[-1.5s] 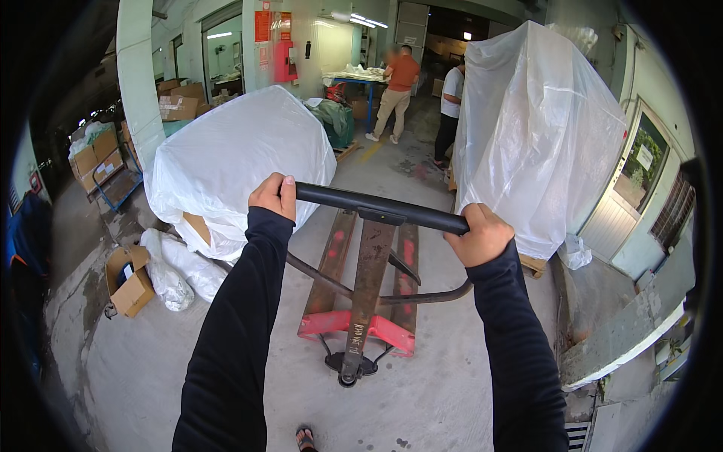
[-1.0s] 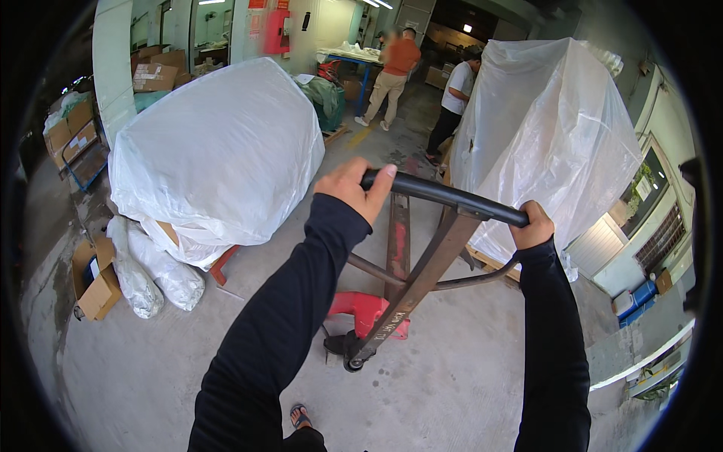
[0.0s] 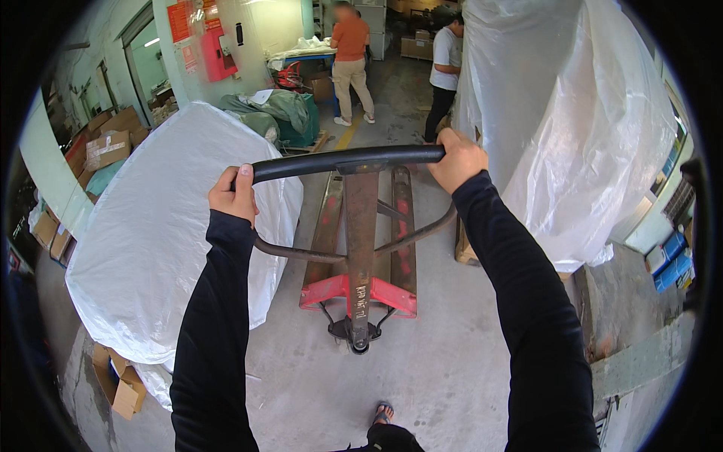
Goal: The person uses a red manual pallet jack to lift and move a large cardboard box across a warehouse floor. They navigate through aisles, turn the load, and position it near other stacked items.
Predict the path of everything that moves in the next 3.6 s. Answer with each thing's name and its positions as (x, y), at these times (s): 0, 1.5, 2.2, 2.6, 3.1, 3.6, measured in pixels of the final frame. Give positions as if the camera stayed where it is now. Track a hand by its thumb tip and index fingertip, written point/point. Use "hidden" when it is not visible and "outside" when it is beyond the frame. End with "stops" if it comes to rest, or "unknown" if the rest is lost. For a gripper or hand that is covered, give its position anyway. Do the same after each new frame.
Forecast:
red manual pallet jack: (359, 280) (326, 101) (335, 84) (355, 77) (373, 70) (389, 62)
left hand: (244, 163)/(255, 179) (291, 64)/(292, 73) (330, 50)/(330, 58) (350, 44)/(350, 51) (369, 42)/(368, 48) (390, 41)/(388, 46)
right hand: (429, 156)/(443, 146) (359, 76)/(349, 58) (376, 62)/(369, 48) (390, 56)/(385, 44) (403, 53)/(397, 43) (419, 53)/(415, 45)

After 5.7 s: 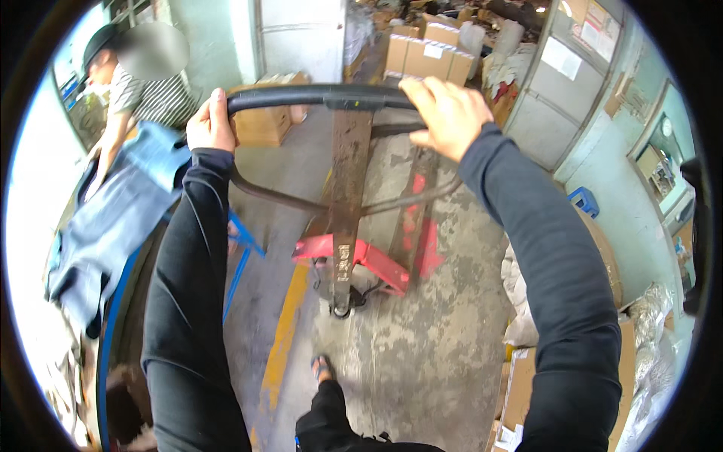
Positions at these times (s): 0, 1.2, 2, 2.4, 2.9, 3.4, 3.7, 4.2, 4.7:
red manual pallet jack: (348, 249) (411, 63) (427, 49) (433, 42) (431, 33) (436, 27) (436, 29) (429, 35) (434, 41)
left hand: (216, 92)/(232, 116) (395, 0)/(396, 12) outside/(411, 2) (420, 4)/(413, 5) (420, 8)/(419, 12) (418, 8)/(418, 13) (419, 11)/(420, 16) (421, 41)/(421, 45) (421, 51)/(419, 53)
right hand: (416, 135)/(408, 88) (458, 31)/(454, 18) unknown

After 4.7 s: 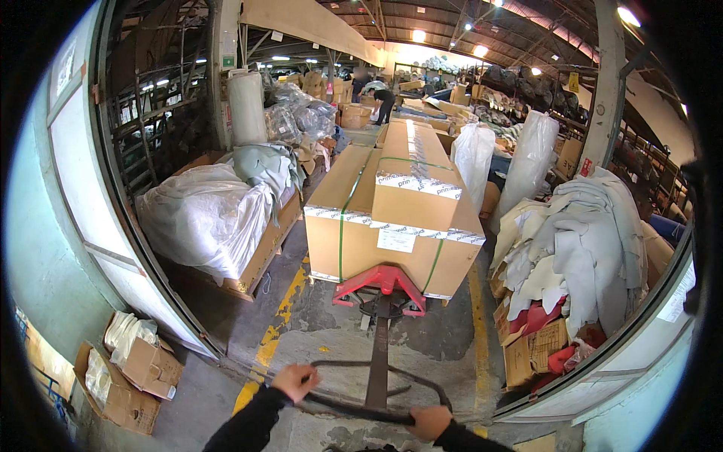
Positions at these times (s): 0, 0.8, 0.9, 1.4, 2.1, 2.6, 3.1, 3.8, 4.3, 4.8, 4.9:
red manual pallet jack: (383, 299) (393, 300) (391, 302) (392, 289) (386, 299) (390, 287) (382, 299) (386, 298) (388, 285) (387, 299) (386, 300)
left hand: (320, 379)/(316, 378) (366, 417)/(346, 404) (364, 431)/(347, 421) (383, 339)/(371, 323) (363, 446)/(351, 430) (384, 407)/(362, 385) (374, 407)/(363, 389) outside/(343, 448) (388, 290)/(371, 294) (365, 446)/(359, 438) (383, 401)/(376, 391)
right hand: (405, 427)/(417, 420) (407, 422)/(423, 412) (403, 436)/(417, 428) (437, 350)/(448, 336) (416, 445)/(423, 435) (443, 411)/(449, 400) (440, 417)/(443, 402) outside (459, 329)/(464, 313) outside/(407, 449) (422, 436)/(429, 424)

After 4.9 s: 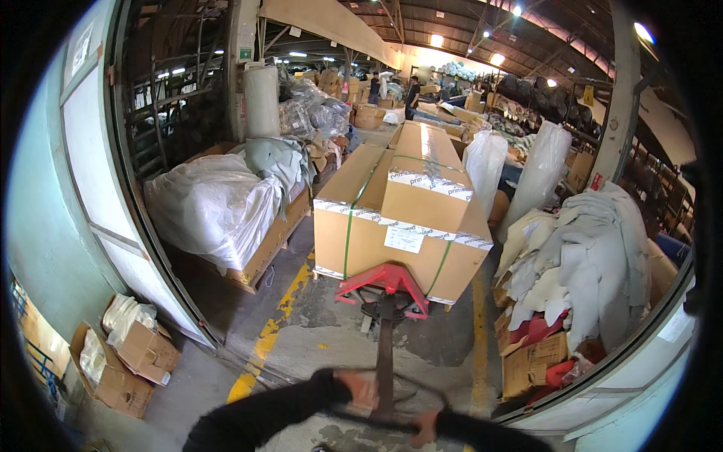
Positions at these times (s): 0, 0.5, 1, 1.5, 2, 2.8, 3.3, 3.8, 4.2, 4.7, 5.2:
red manual pallet jack: (386, 299) (387, 291) (388, 300) (389, 294) (388, 299) (389, 301) (387, 295) (390, 299) (391, 304) (381, 306) (370, 327)
large strapped cardboard box stack: (407, 208) (403, 209) (408, 208) (408, 207) (407, 210) (411, 207) (403, 215) (415, 208) (393, 234) (395, 236) (382, 245)
left hand: (376, 398)/(370, 388) (357, 383)/(346, 383) (369, 386)/(361, 375) (344, 407)/(339, 394) (379, 354)/(367, 338) outside/(335, 448) (375, 389)/(358, 372) outside (394, 347)/(379, 330) outside outside
right hand: (411, 436)/(419, 426) (431, 414)/(439, 402) (417, 430)/(427, 420) (423, 442)/(434, 430) (428, 414)/(436, 401) outside/(397, 446) (446, 402)/(451, 388) outside (457, 360)/(468, 357) outside outside

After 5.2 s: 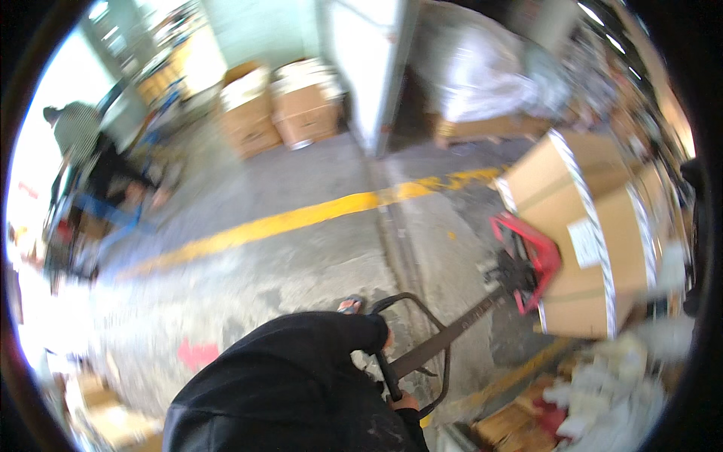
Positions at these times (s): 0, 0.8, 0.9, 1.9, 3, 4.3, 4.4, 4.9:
red manual pallet jack: (517, 271) (513, 306) (516, 308) (515, 342) (394, 398) (440, 367) (438, 370) (451, 401)
large strapped cardboard box stack: (590, 232) (602, 259) (603, 260) (617, 295) (529, 385) (581, 309) (586, 310) (600, 366)
left hand: (376, 358)/(376, 339) (387, 383)/(383, 368) (388, 390)/(385, 376) (305, 433)/(305, 412) (256, 383)/(261, 366) (261, 378)/(265, 370) (256, 374)/(258, 365) (255, 348)/(266, 332)
right hand: (385, 396)/(397, 395) (409, 418)/(416, 410) (405, 424)/(412, 417) outside (285, 449)/(299, 450) (276, 445)/(299, 444) (277, 445)/(296, 445) (280, 435)/(293, 434)

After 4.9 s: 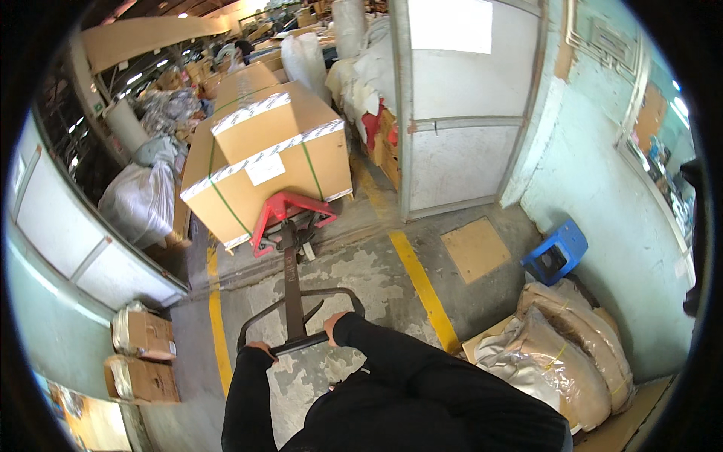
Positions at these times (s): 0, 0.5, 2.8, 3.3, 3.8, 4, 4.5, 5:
red manual pallet jack: (288, 232) (306, 190) hidden (253, 165) (233, 157) (222, 163) (210, 179) (209, 173)
large strapped cardboard box stack: (262, 153) (284, 122) hidden (255, 137) (237, 135) (234, 138) (220, 150) (224, 145)
left hand: (276, 364)/(267, 358) (287, 325)/(274, 320) unknown
right hand: (333, 343)/(337, 336) (358, 269)/(354, 259) unknown

